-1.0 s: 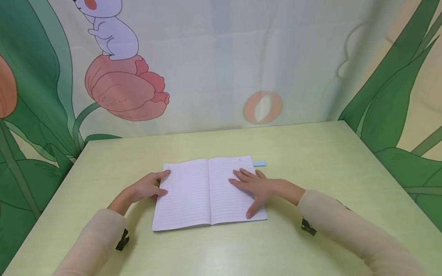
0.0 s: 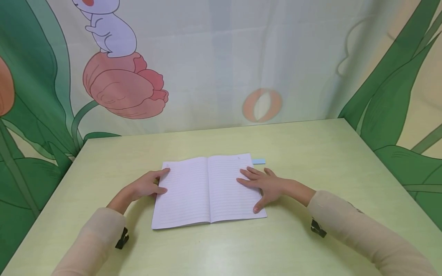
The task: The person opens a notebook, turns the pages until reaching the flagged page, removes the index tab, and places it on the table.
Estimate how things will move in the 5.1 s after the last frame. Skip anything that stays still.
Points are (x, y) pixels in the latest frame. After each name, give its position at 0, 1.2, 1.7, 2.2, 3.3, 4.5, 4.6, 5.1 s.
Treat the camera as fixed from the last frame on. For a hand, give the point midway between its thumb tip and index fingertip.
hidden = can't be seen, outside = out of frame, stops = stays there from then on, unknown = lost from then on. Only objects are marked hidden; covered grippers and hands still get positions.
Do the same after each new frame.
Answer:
right hand: (244, 190) (222, 187) (196, 197) (193, 215) unknown

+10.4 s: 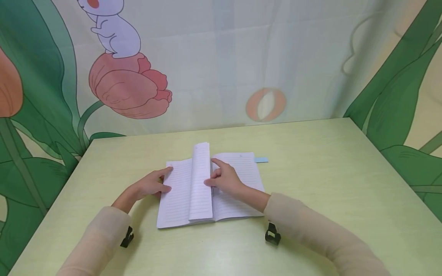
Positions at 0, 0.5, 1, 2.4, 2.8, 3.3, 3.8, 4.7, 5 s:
left hand: (177, 174) (175, 166) (177, 173) (176, 172) (176, 173) (176, 169) (177, 163) (177, 172) (177, 175)
right hand: (209, 167) (194, 179) (207, 183) (246, 186) unknown

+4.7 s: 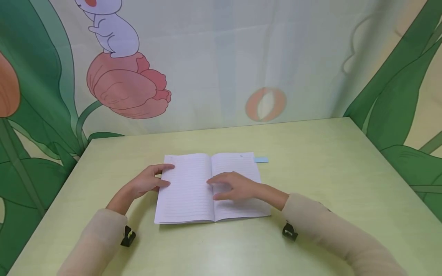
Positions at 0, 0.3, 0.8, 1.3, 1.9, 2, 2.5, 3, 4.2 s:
left hand: (177, 173) (176, 175) (177, 178) (177, 178) (177, 178) (178, 177) (175, 162) (174, 168) (176, 171)
right hand: (212, 186) (237, 161) (241, 166) (240, 167) (227, 165) (223, 165) (200, 189) (207, 200) (242, 166)

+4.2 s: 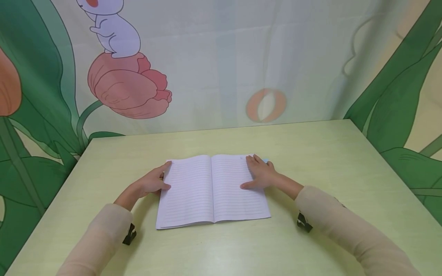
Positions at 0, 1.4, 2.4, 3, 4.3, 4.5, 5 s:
right hand: (242, 168) (235, 170) (189, 203) (214, 198) unknown

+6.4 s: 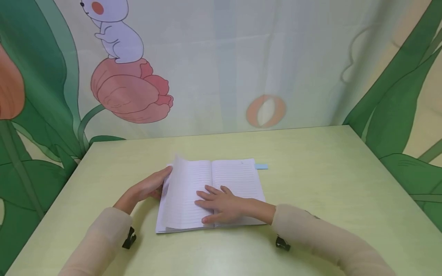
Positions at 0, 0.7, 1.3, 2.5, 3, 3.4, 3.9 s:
right hand: (201, 204) (226, 197) unknown

